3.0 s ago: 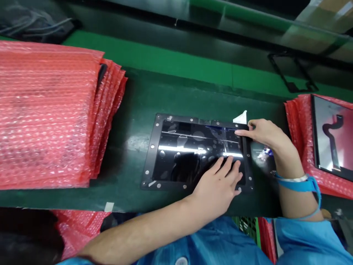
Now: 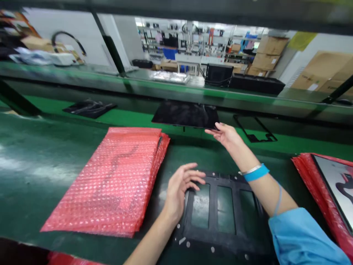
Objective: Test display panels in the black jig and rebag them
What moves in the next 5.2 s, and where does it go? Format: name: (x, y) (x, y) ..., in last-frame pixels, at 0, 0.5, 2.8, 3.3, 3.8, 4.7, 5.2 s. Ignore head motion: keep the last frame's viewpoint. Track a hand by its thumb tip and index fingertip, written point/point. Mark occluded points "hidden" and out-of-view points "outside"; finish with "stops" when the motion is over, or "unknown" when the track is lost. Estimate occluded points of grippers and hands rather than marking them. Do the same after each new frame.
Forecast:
display panel with black glass and silver back: (186, 115) (170, 135) stops
display panel with black glass and silver back: hidden hidden (132, 168) (132, 168) (179, 195) (196, 198) (209, 195)
thin black plastic frame: (255, 128) (247, 126) (242, 207) stops
left hand: (186, 166)/(196, 165) (197, 173)/(207, 180) (30, 223)/(30, 202) (106, 170)/(101, 173) (160, 206)/(152, 195) (188, 200)/(180, 186) (206, 201)/(201, 186)
right hand: (211, 122)/(214, 126) (235, 132)/(240, 129) unknown

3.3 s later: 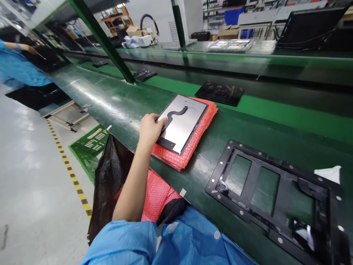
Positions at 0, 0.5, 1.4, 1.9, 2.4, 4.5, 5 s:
display panel with black glass and silver back: (181, 123) (217, 151) (233, 159) (247, 162) outside (285, 197) (276, 193)
left hand: (165, 118)/(162, 120) (201, 149)/(195, 141) (227, 154)/(221, 141) (246, 162)/(241, 150) (243, 158)/(246, 132) (230, 181)/(238, 166) (230, 180)/(236, 164)

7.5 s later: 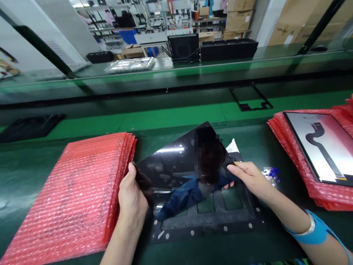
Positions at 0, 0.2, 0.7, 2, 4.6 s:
display panel with black glass and silver back: (185, 172) (190, 173) (194, 150) (143, 117) (143, 117)
thin black plastic frame: (251, 96) (251, 96) (251, 96) (213, 107) (204, 200)
left hand: (138, 160)/(142, 162) (142, 157)/(147, 159) (172, 176)/(173, 175) (132, 182)/(141, 171) (8, 259)/outside
right hand: (225, 166)/(227, 181) (230, 167)/(226, 168) (236, 156)/(236, 153) (227, 124)/(228, 113) (224, 203)/(215, 199)

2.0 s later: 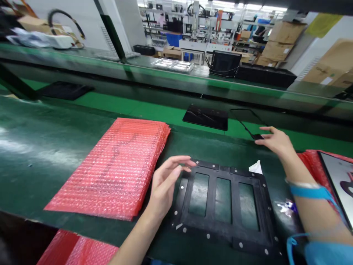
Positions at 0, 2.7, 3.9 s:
display panel with black glass and silver back: hidden (103, 173) (199, 188)
thin black plastic frame: (249, 124) (231, 206) (231, 206)
left hand: (183, 167)/(188, 160) (88, 194)/(68, 180) (182, 194)/(181, 172)
right hand: (256, 143)/(259, 133) (252, 215)/(242, 209) (300, 200)/(301, 208)

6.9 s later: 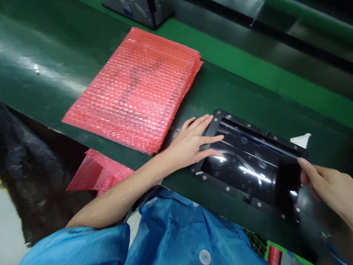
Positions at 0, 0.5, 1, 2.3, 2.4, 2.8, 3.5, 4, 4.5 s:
display panel with black glass and silver back: (255, 168) (263, 161) (322, 185) (282, 128) (280, 127) outside hidden (288, 16) (288, 16)
thin black plastic frame: hidden outside outside outside outside outside outside outside (338, 69)
left hand: (218, 156)/(222, 138) (302, 237)/(312, 219) (274, 151)/(277, 138) (221, 79)/(216, 92) (226, 78)/(216, 93) (269, 120)/(253, 123) (249, 91)/(233, 80) (251, 105)/(252, 109) (254, 120)/(253, 117)
right hand: (298, 160)/(309, 190) (286, 147)/(304, 157) (298, 144)/(310, 156) outside/(314, 174) (351, 151)/(308, 171) outside/(315, 156) (293, 62)/(290, 73) (316, 94)/(329, 90) (322, 100)/(332, 91)

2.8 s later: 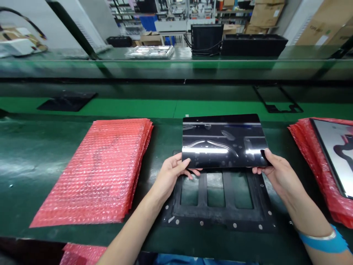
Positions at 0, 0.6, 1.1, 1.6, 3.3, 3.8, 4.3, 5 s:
display panel with black glass and silver back: (224, 142) (170, 93) (148, 129) stops
display panel with black glass and silver back: hidden hidden hidden hidden (117, 158) (122, 156) (84, 178) (182, 185)
thin black plastic frame: (277, 99) (277, 99) (258, 96) (239, 100) (223, 193) stops
left hand: (196, 158)/(196, 160) (171, 148)/(172, 135) (179, 154)/(188, 151) (189, 161)/(193, 155) (39, 234)/(20, 237) (99, 158)/(89, 153) (52, 210)/(27, 204) (163, 212)/(151, 203)
right hand: (262, 148)/(255, 162) (210, 105)/(213, 110) (247, 109)/(254, 102) (246, 116)/(251, 106) unknown

